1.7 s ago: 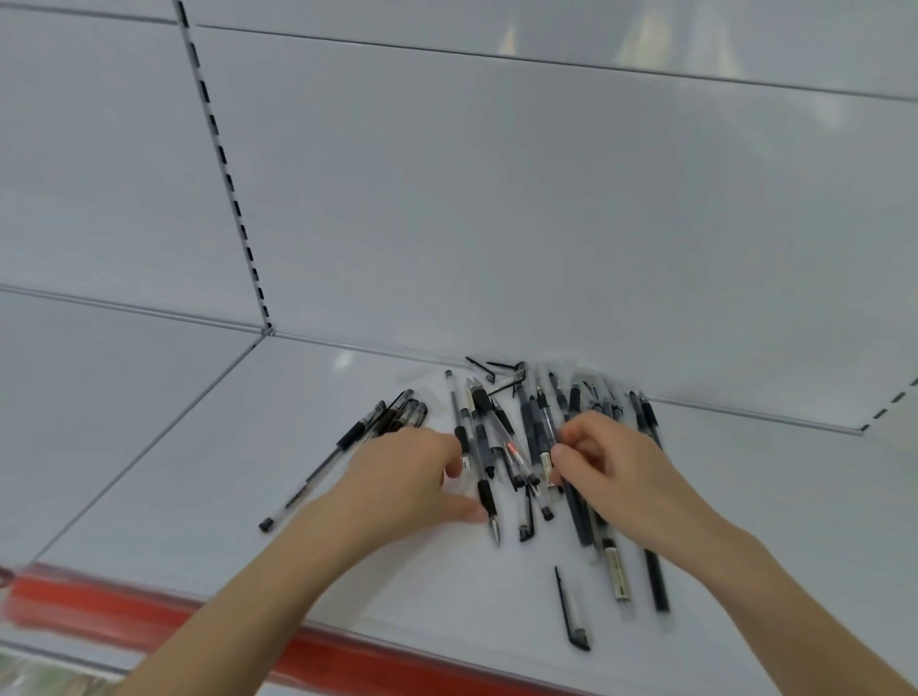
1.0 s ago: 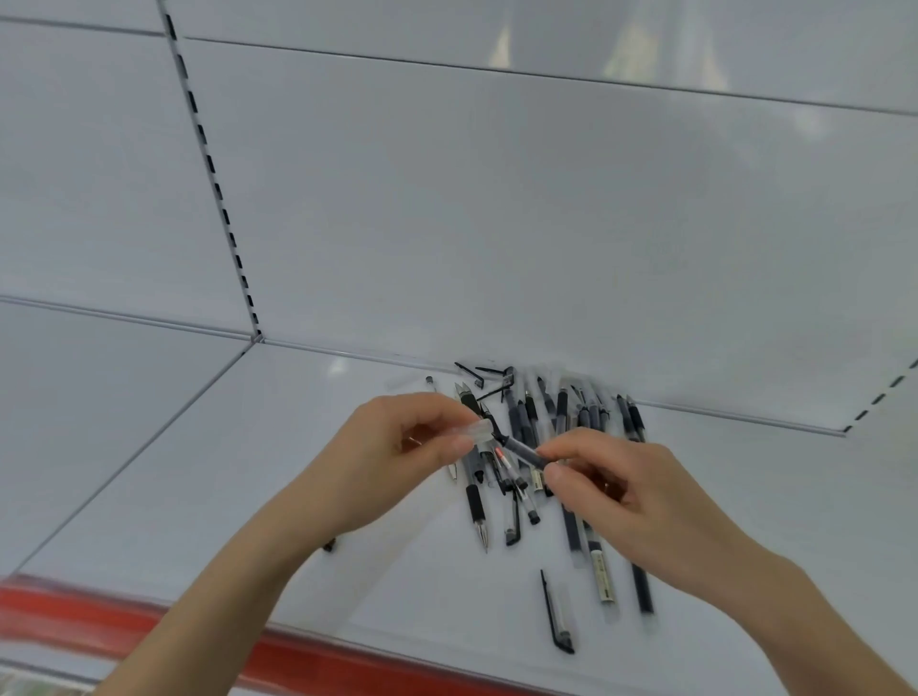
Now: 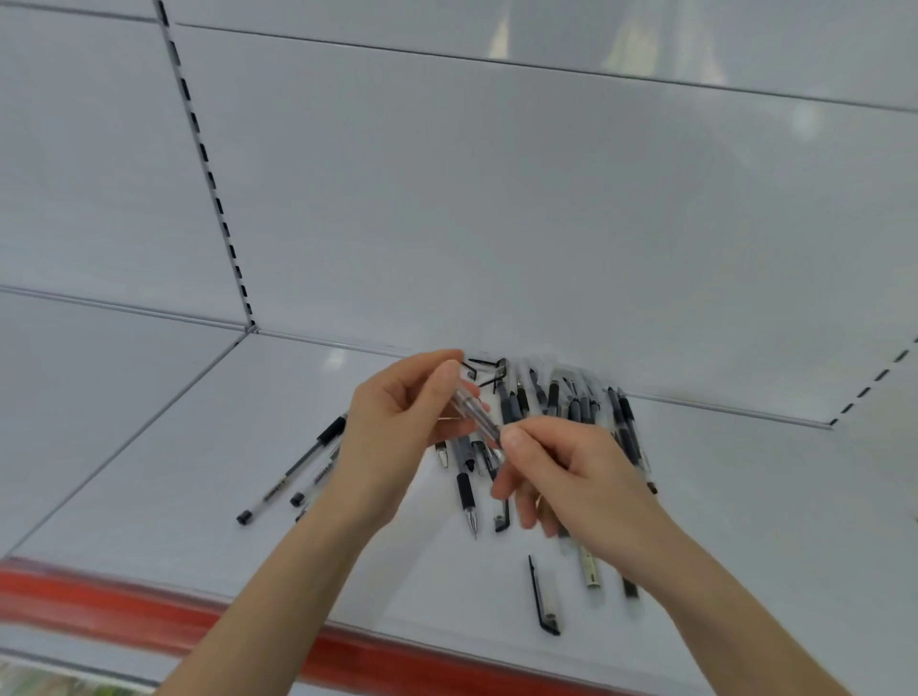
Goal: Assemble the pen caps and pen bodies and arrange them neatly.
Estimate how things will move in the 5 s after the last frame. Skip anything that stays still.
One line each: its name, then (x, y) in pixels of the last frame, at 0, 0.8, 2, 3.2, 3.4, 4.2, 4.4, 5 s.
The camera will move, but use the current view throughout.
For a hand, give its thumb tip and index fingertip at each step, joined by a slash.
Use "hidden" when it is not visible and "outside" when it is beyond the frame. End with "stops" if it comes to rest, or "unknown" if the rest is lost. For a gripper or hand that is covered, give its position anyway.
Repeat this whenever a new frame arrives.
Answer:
dark rollerball pen: (514, 452) (387, 554) stops
frosted clear pen cap: (470, 406) (391, 484) stops
clear pen with black grip: (463, 482) (470, 478) (607, 459) (567, 486) (559, 483) (357, 506) (344, 524) (344, 524)
clear cap with black clip: hidden hidden (478, 440) (512, 385) (507, 382) (396, 411) hidden hidden
clear pen with black grip: (440, 452) (440, 452) (440, 452) (440, 452) (440, 452) (440, 452) (426, 413) (434, 437)
clear cap with black clip: (545, 597) (545, 597) (545, 597) (545, 597) (545, 597) (530, 524) (542, 482) (572, 412)
left hand: (455, 363)/(471, 351) (401, 412)/(400, 416) (507, 463)/(481, 430) (520, 379)/(515, 369) (513, 371)/(511, 360) (400, 402)/(397, 393) (426, 429)/(448, 420) (457, 419)/(461, 426)
right hand: (497, 431)/(487, 469) (463, 458)/(456, 451) (587, 432)/(592, 452) (528, 434)/(534, 475) (516, 417)/(524, 464) (509, 495)/(524, 514) (529, 455)/(527, 475) (562, 423)/(563, 417)

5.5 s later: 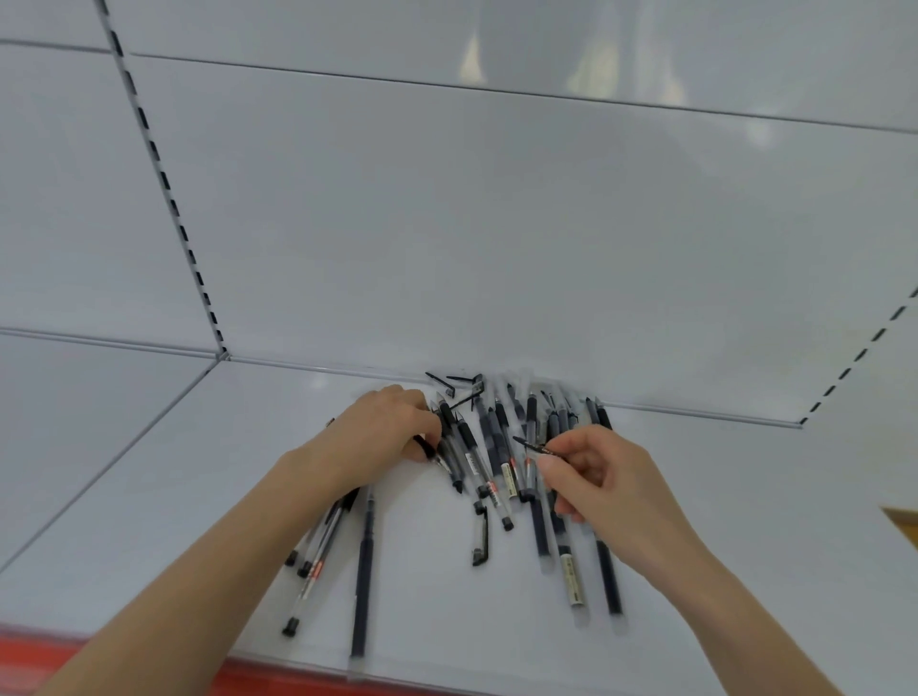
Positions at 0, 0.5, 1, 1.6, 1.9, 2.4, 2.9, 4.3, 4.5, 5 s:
clear pen with black grip: (425, 446) (491, 404) (451, 435) (327, 472) hidden hidden hidden hidden hidden hidden
clear cap with black clip: (535, 449) (540, 404) (505, 424) (358, 433) hidden hidden hidden hidden hidden hidden
clear cap with black clip: (480, 535) (480, 535) (480, 535) (485, 519) (521, 498) (582, 472) (575, 471) (561, 408) (543, 411) (348, 425)
clear pen with black grip: hidden hidden hidden hidden hidden hidden (467, 429) (492, 449) (477, 452) (319, 470)
left hand: (429, 439)/(439, 435) (500, 411)/(514, 400) (476, 442)/(491, 399) (351, 448)/(337, 437) (406, 432)/(408, 419) (500, 434)/(460, 440) (488, 448)/(447, 446) (524, 444)/(535, 447) (505, 449)/(517, 450) (327, 450)/(323, 452)
right hand: (536, 453)/(540, 453) (552, 406)/(550, 405) (503, 422)/(494, 430) (477, 516)/(496, 516) (513, 500)/(521, 511) (578, 470)/(579, 478) (569, 470)/(572, 477) (570, 393)/(553, 386) (538, 396)/(529, 395) (456, 426)/(463, 440)

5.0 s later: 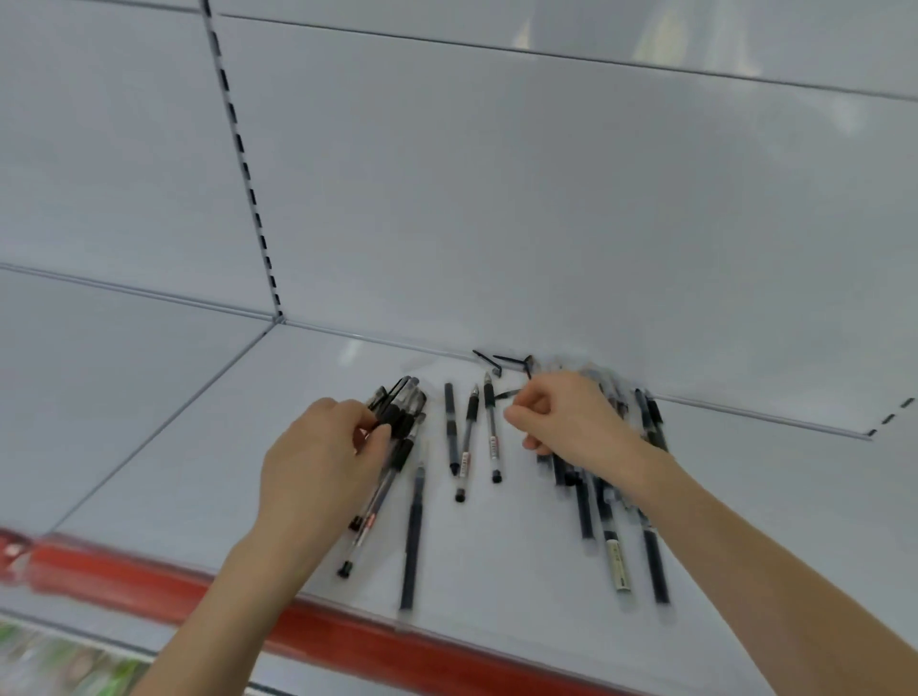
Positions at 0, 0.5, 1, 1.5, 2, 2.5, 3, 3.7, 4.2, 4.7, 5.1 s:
clear pen with black grip: (492, 428) (525, 423) (616, 438) (612, 415) (607, 420) (480, 476) (382, 496) hidden hidden hidden hidden
clear cap with black clip: (488, 362) (488, 362) (492, 366) (514, 310) (546, 334) (466, 374) (394, 398) hidden hidden hidden hidden
clear pen with black grip: (468, 442) (468, 442) (468, 442) (468, 442) (468, 442) (468, 442) (468, 442) (501, 431) (543, 406) (536, 437) (407, 431)
clear cap with black clip: (508, 395) (508, 395) (508, 395) (508, 395) (508, 395) (508, 395) (507, 396) (591, 389) (619, 340) (578, 400) (447, 393)
left hand: (382, 415)/(377, 417) (425, 389)/(422, 388) (496, 363)/(500, 358) (522, 282)/(524, 272) (558, 319)/(550, 309) (475, 360)/(476, 354) (407, 390)/(402, 382) (492, 414)/(483, 425) (533, 410)/(529, 416) (531, 438)/(531, 445) (408, 411)/(403, 420)
right hand: (506, 404)/(512, 418) (520, 431)/(525, 438) (606, 436)/(605, 414) (593, 405)/(584, 423) (574, 395)/(566, 415) (539, 408)/(536, 427) (502, 384)/(500, 378) (590, 381)/(592, 390) (640, 314)/(625, 334) (578, 377)/(570, 400) (545, 347)/(544, 351)

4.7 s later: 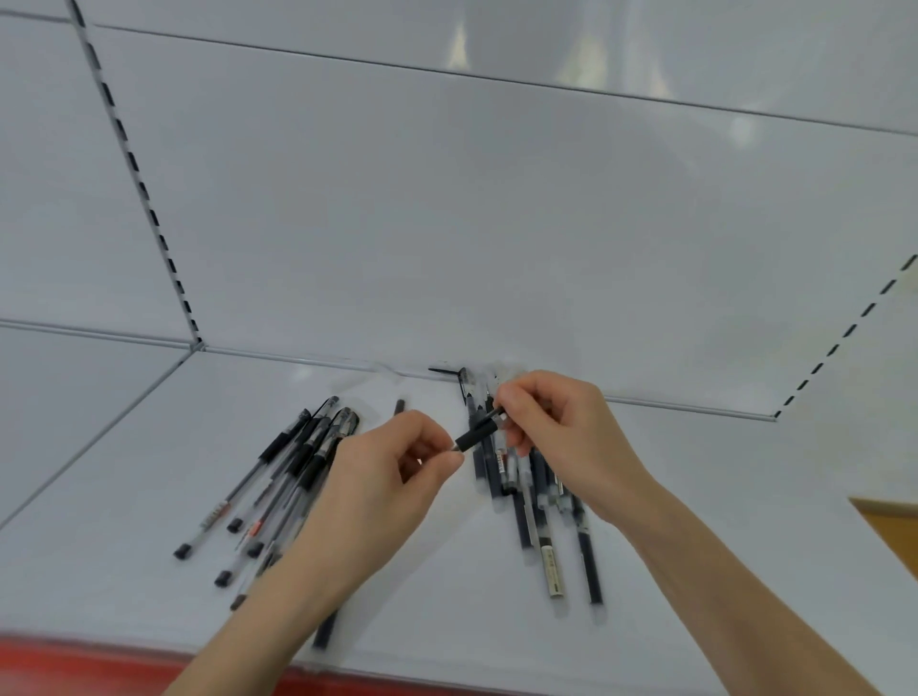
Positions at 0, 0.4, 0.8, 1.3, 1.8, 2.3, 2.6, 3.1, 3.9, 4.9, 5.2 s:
clear pen with black grip: (438, 459) (314, 462) (289, 475) hidden hidden hidden hidden hidden hidden hidden hidden
clear cap with black clip: (499, 410) (374, 413) (346, 422) hidden hidden hidden hidden hidden hidden hidden hidden
clear cap with black clip: (465, 383) (465, 383) (449, 373) (568, 366) (627, 411) (613, 411) (586, 396) (551, 360) (509, 376) (315, 430) hidden
clear pen with black grip: hidden hidden hidden hidden hidden (471, 406) (455, 423) (446, 424) (439, 425) (299, 469) hidden
dark rollerball pen: hidden hidden hidden hidden hidden hidden hidden (436, 451) (436, 451) (429, 457) (472, 420)
left hand: (457, 453)/(454, 461) (333, 435)/(329, 445) (312, 439)/(301, 447) (481, 459)/(473, 458) (516, 435)/(494, 462) (489, 447)/(465, 438) (434, 431)/(436, 442) (421, 431)/(428, 443) (440, 423)/(449, 429) (305, 453)/(298, 446) (332, 394)/(328, 392)
right hand: (500, 387)/(492, 412) (476, 357)/(476, 361) (449, 371)/(457, 367) (557, 362)/(563, 346) (610, 407)/(623, 389) (598, 412)/(602, 390) (569, 389)/(575, 368) (547, 346)/(554, 331) (518, 352)/(516, 347) (433, 450)/(451, 437) (466, 409)/(467, 408)

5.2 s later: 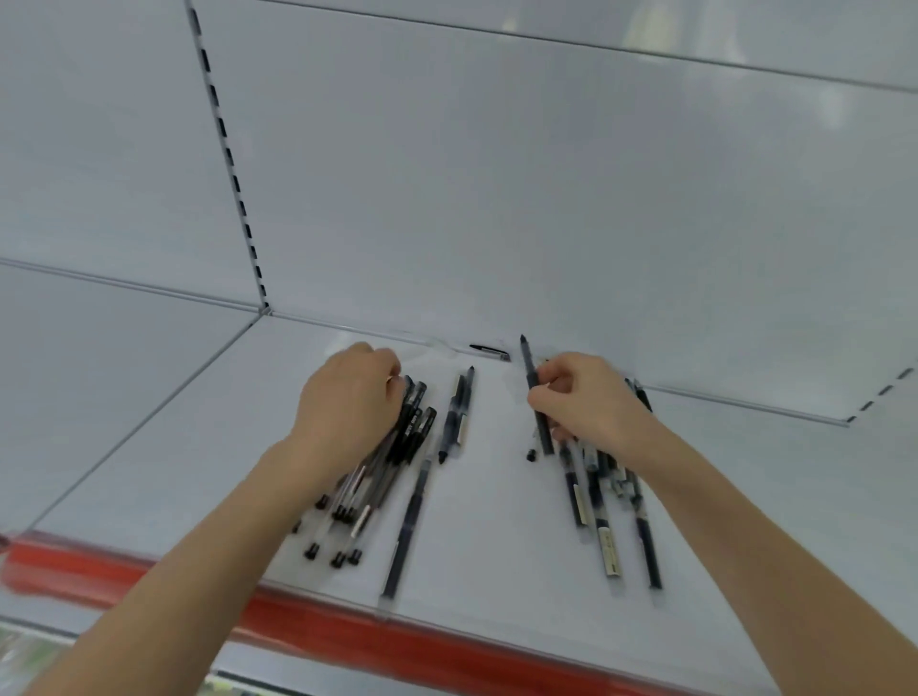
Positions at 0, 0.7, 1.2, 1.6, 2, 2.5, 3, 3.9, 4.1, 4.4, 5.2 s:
dark rollerball pen: (536, 397) (579, 385) (564, 376) (563, 379) (562, 390) (564, 399) (383, 452) (328, 466) hidden hidden hidden
frosted clear pen cap: hidden (454, 326) (474, 321) (498, 322) (507, 334) (518, 333) (380, 379) hidden hidden hidden hidden
dark rollerball pen: (465, 408) (465, 408) (465, 408) (465, 408) (465, 408) (465, 408) (465, 408) (525, 387) (547, 390) (566, 373) (618, 351)
frosted clear pen cap: hidden hidden hidden hidden hidden hidden hidden hidden (437, 369) (453, 326) (512, 307)
left hand: (396, 363)/(391, 362) (452, 305)/(466, 290) (483, 304)/(505, 282) (501, 312)/(523, 289) (500, 313)/(510, 292) (512, 310)/(523, 296) (390, 359)/(385, 357) (429, 374)/(425, 365) (443, 382)/(436, 378) (456, 316)/(465, 307) (508, 300)/(530, 284)
right hand: (526, 388)/(526, 387) (570, 380)/(565, 375) (553, 373)/(548, 382) (558, 381)/(547, 392) (556, 391)/(539, 402) (543, 378)/(538, 401) (478, 395)/(482, 413) (519, 406)/(516, 399) (533, 403)/(530, 394) (548, 392)/(546, 386) (564, 362)/(556, 377)

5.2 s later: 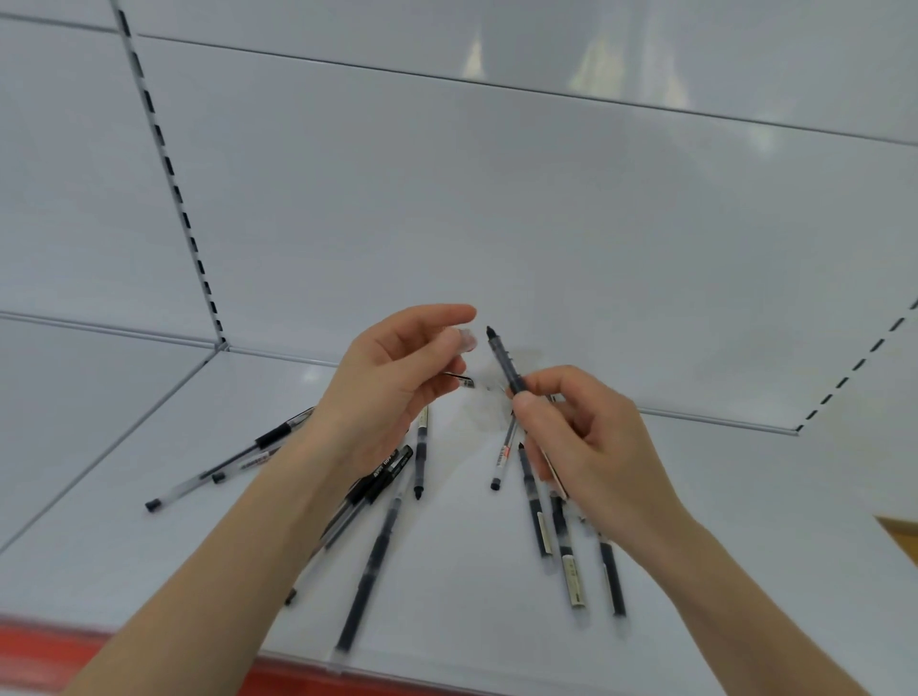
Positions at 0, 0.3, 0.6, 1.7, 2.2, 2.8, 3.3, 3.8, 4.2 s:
dark rollerball pen: (525, 409) (518, 424) (521, 435) (341, 505) (378, 504) stops
frosted clear pen cap: (462, 342) (448, 338) (477, 355) (347, 425) (354, 446) (354, 446) hidden hidden hidden
dark rollerball pen: (422, 452) (422, 452) (422, 452) (433, 468) (530, 413) (538, 423) (522, 436) (536, 440) (429, 528)
frosted clear pen cap: hidden hidden hidden hidden (420, 374) (448, 351) (476, 341) (510, 354) (447, 445)
left hand: (459, 333)/(479, 317) (459, 338)/(455, 318) (472, 328)/(491, 316) (361, 406)/(355, 401) (415, 369)/(421, 359) (452, 322)/(458, 341) (461, 304)/(482, 312) (504, 329)/(515, 319) (462, 420)/(464, 412)
right hand: (515, 394)/(506, 410) (499, 417)/(496, 432) (498, 412)/(495, 438) (434, 458)/(424, 446) (522, 410)/(523, 408) (528, 419)/(529, 421) (512, 422)/(510, 436) (517, 406)/(527, 436) (495, 477)/(544, 491)

